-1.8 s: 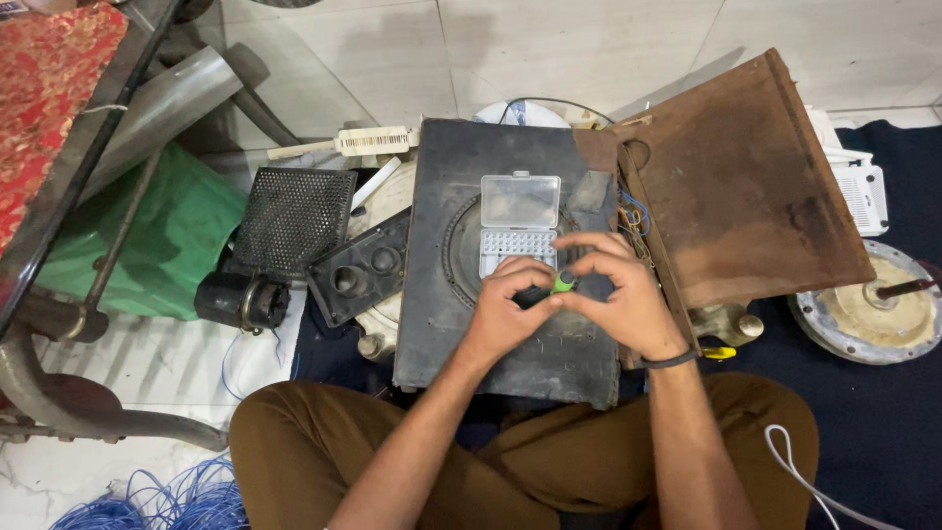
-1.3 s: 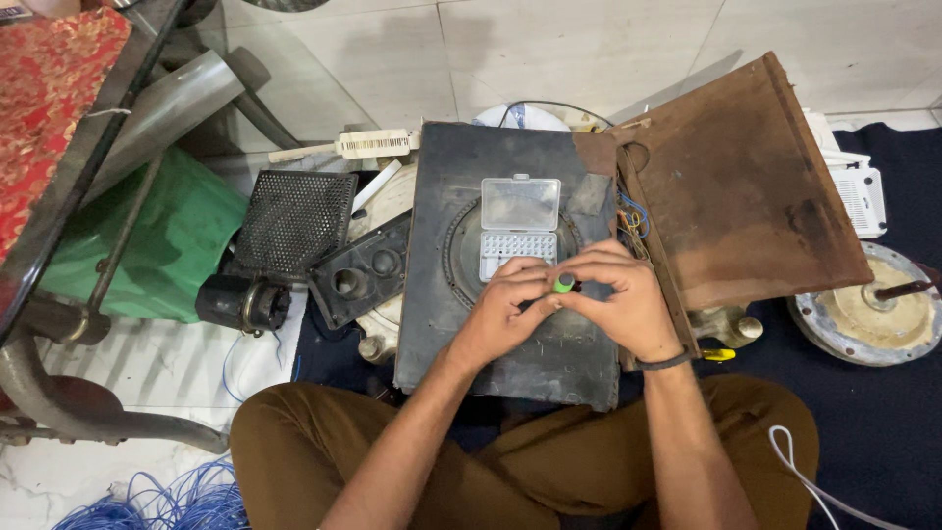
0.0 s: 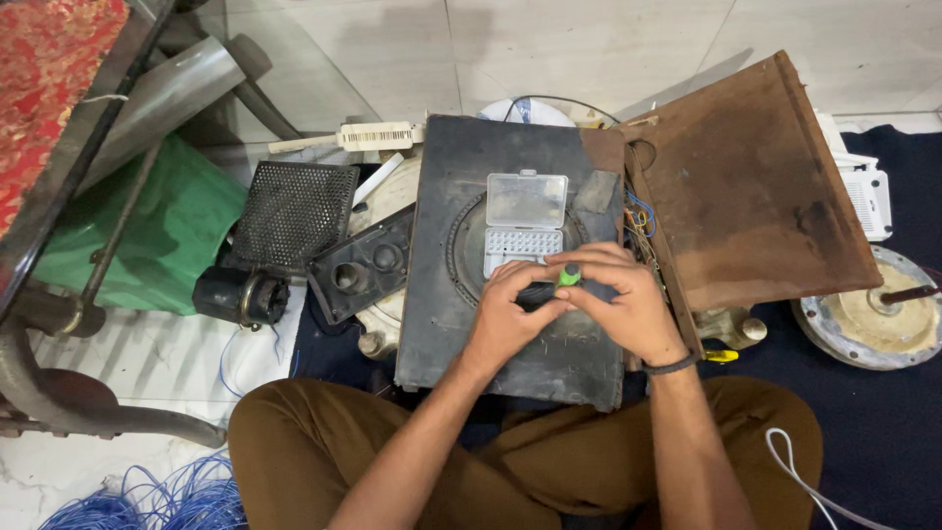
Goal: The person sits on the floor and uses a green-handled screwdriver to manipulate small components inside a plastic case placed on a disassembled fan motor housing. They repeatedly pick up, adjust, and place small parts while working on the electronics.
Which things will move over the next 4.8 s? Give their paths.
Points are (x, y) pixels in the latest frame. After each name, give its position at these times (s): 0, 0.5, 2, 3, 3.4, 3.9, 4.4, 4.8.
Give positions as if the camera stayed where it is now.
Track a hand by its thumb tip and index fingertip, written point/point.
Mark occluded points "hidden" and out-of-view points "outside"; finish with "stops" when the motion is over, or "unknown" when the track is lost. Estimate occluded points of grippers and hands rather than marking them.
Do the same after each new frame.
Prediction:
green-handled screwdriver: (568, 277) (570, 280) (637, 245) (604, 261) (562, 272) (551, 267) (541, 255) (537, 253)
left hand: (566, 306)/(557, 278) (571, 298)/(561, 283) (539, 271)/(553, 273) (518, 284)/(524, 273) (446, 287)/(449, 277) (451, 287)/(456, 272) (446, 292)/(461, 273) (459, 285)/(462, 272)
right hand: (563, 295)/(556, 269) (564, 296)/(556, 272) (651, 236)/(642, 222) (621, 254)/(608, 239) (580, 261)/(563, 251) (569, 257)/(559, 244) (556, 244)/(547, 229) (550, 241)/(541, 226)

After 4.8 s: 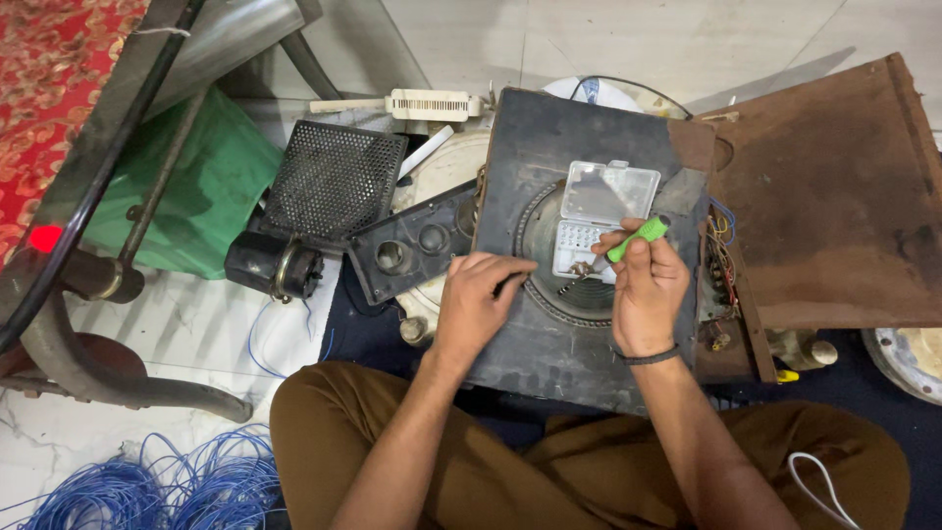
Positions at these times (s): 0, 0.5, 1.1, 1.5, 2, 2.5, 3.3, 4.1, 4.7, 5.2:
green-handled screwdriver: (617, 252) (612, 247) (604, 240) (578, 237) (565, 240) (563, 240) (563, 238) (552, 244) (603, 232) (556, 264)
left hand: (526, 278)/(532, 264) (527, 279)/(528, 259) (523, 278)/(526, 263) (521, 281)/(526, 259) (520, 279)/(524, 255) (521, 279)/(524, 252) (509, 278)/(521, 249) (505, 275)/(520, 250) (509, 275)/(500, 234) (504, 283)/(512, 245)
right hand: (637, 242)/(623, 223) (631, 236)/(619, 217) (621, 231)/(610, 211) (583, 231)/(579, 212) (561, 237)/(558, 220) (557, 240)/(555, 221) (559, 238)/(557, 219) (537, 252)/(539, 238) (590, 234)/(582, 224) (532, 276)/(537, 264)

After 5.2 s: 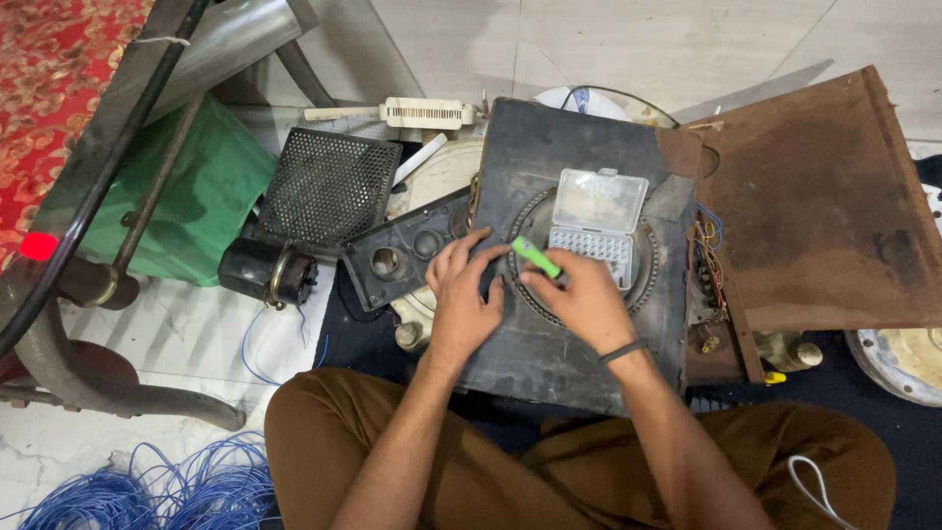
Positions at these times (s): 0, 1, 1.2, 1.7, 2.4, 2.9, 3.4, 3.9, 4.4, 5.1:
green-handled screwdriver: (549, 268) (596, 222) (593, 228) (554, 245) (552, 260) (539, 253) (540, 251) (543, 250) (532, 259) (530, 262)
left hand: (499, 287)/(506, 249) (506, 286)/(511, 255) (506, 285)/(511, 254) (507, 283)/(512, 252) (502, 281)/(518, 266) (519, 277)/(517, 272) (515, 279)/(520, 268) (506, 280)/(518, 268) stops
right hand: (526, 279)/(531, 268) (579, 225)/(549, 230) (571, 228)/(551, 231) (530, 247)/(528, 247) (525, 262)/(530, 259) (523, 271)/(526, 260) (530, 269)/(532, 251) (528, 266)/(530, 248) (509, 273)/(552, 259) (506, 275)/(546, 253)

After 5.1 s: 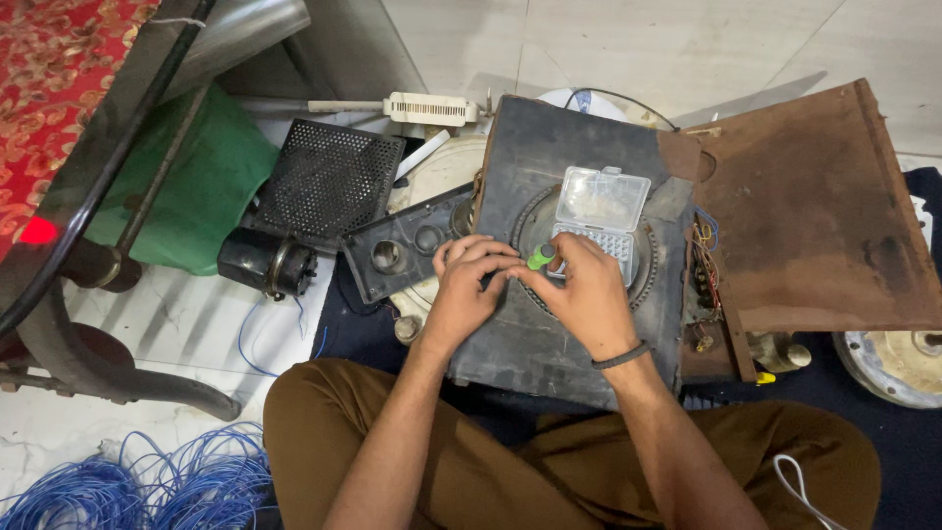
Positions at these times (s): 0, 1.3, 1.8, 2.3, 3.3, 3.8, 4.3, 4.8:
green-handled screwdriver: (537, 261) (547, 262) (541, 257) (540, 263) (552, 255) (551, 254) (555, 259) (555, 271)
right hand: (514, 273)/(553, 252) (523, 273)/(555, 246) (519, 268)/(558, 257) (534, 277)/(528, 263) (543, 269)/(537, 245) (544, 271)/(536, 251) (547, 274)/(535, 256) (540, 284)/(534, 273)

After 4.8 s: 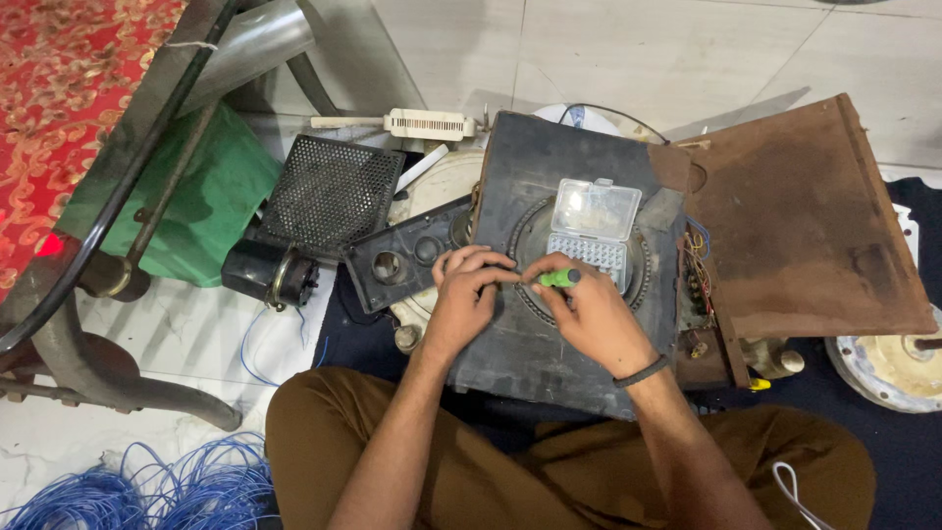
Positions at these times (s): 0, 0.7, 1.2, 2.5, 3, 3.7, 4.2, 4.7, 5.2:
green-handled screwdriver: (552, 278) (544, 274) (547, 269) (592, 266) (601, 278) (638, 287) stops
left hand: (494, 287)/(516, 280) (497, 285)/(515, 276) (503, 287)/(516, 276) (497, 290)/(513, 267) (509, 293)/(517, 279) (520, 294)/(525, 273) (527, 294)/(535, 265) (527, 297)/(527, 276) (520, 296)/(522, 276)
right hand: (538, 291)/(532, 280) (527, 286)/(526, 270) (539, 285)/(530, 273) (569, 270)/(575, 263) (581, 279)/(587, 272) (619, 286)/(627, 279) (624, 283)/(629, 279) stops

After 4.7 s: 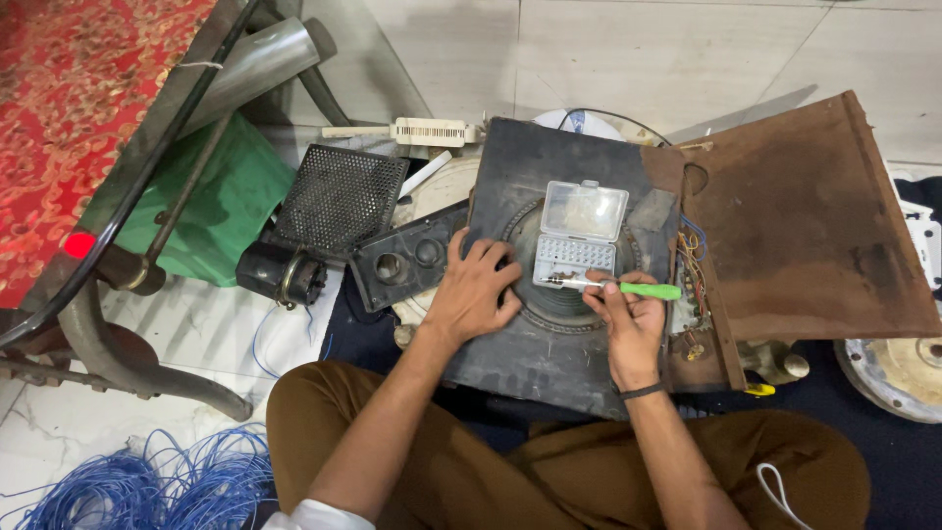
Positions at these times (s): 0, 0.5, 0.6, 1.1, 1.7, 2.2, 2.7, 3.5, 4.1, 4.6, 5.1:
green-handled screwdriver: (629, 289) (632, 289) (632, 289) (557, 256) (507, 259) (504, 256) (507, 254) (509, 255) (510, 256) (523, 254) (588, 266)
left hand: (512, 296)/(512, 276) (506, 295)/(508, 276) (505, 296)/(507, 276) (472, 276)/(489, 253) (475, 270)/(485, 259) (473, 272)/(486, 263) (472, 271)/(485, 264) (473, 273)/(488, 265) (475, 272)/(488, 265) (476, 273)/(490, 263) (470, 266)/(480, 245)
right hand: (610, 285)/(618, 278) (616, 285)/(622, 280) (617, 284)/(622, 280) (547, 272)/(543, 265) (504, 281)/(524, 279) (506, 277)/(522, 277) (503, 280)/(510, 277) (506, 282)/(519, 279) (506, 282)/(520, 284) (516, 279)/(522, 284) (570, 289)/(567, 294)

